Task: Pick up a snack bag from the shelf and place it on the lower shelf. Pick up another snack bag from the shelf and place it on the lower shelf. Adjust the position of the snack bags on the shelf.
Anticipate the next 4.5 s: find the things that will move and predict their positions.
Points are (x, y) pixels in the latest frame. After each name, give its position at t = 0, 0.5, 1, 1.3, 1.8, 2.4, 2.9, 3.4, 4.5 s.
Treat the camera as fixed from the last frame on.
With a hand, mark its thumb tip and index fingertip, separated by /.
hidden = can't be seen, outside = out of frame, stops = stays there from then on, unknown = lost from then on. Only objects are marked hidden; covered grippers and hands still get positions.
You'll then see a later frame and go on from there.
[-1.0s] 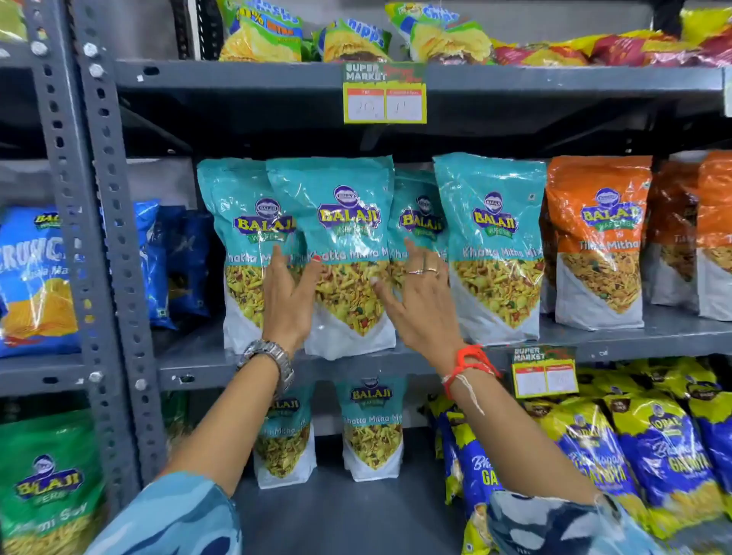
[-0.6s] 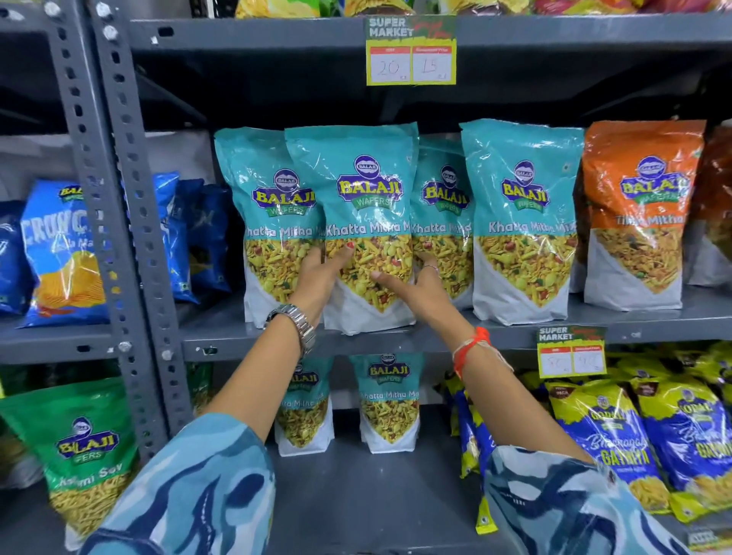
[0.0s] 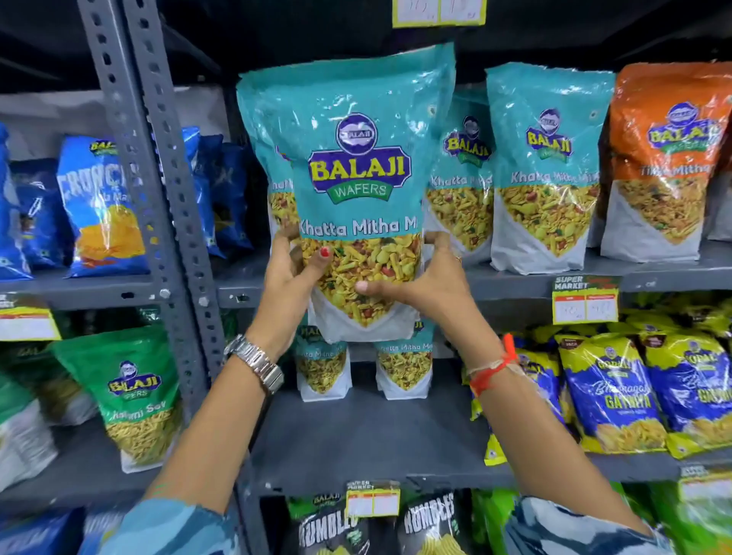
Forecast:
teal Balaji Khatta Mitha snack bag: (355, 200) (327, 371) (302, 383) (307, 379) (316, 368) stops
teal Balaji Khatta Mitha snack bag: (547, 169) (547, 169) (547, 169) (547, 169) (547, 169) (525, 175) (504, 184) (434, 363) (422, 381)
left hand: (330, 247)/(314, 224) (310, 403)/(297, 375) (289, 415)/(277, 393) (311, 399)/(285, 371) (465, 265)/(460, 251) (525, 189)/(495, 190) (487, 224)/(458, 212) (412, 401)/(394, 365) (400, 300)/(406, 294)
right hand: (358, 283)/(411, 240) (323, 423)/(368, 382) (303, 430)/(341, 400) (331, 423)/(356, 392) (536, 274)/(561, 253) (554, 216)/(574, 203) (536, 246)/(548, 223) (445, 421)/(466, 382) (509, 280)/(519, 265)

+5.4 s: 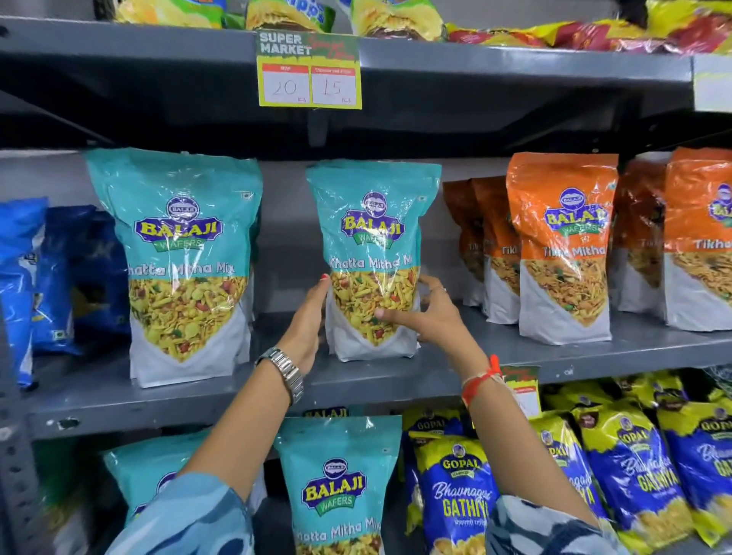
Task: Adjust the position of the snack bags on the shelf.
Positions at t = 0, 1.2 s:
left hand: (328, 275)/(342, 280) (135, 294)/(143, 294)
right hand: (376, 313)/(410, 276) (195, 354)/(234, 309)

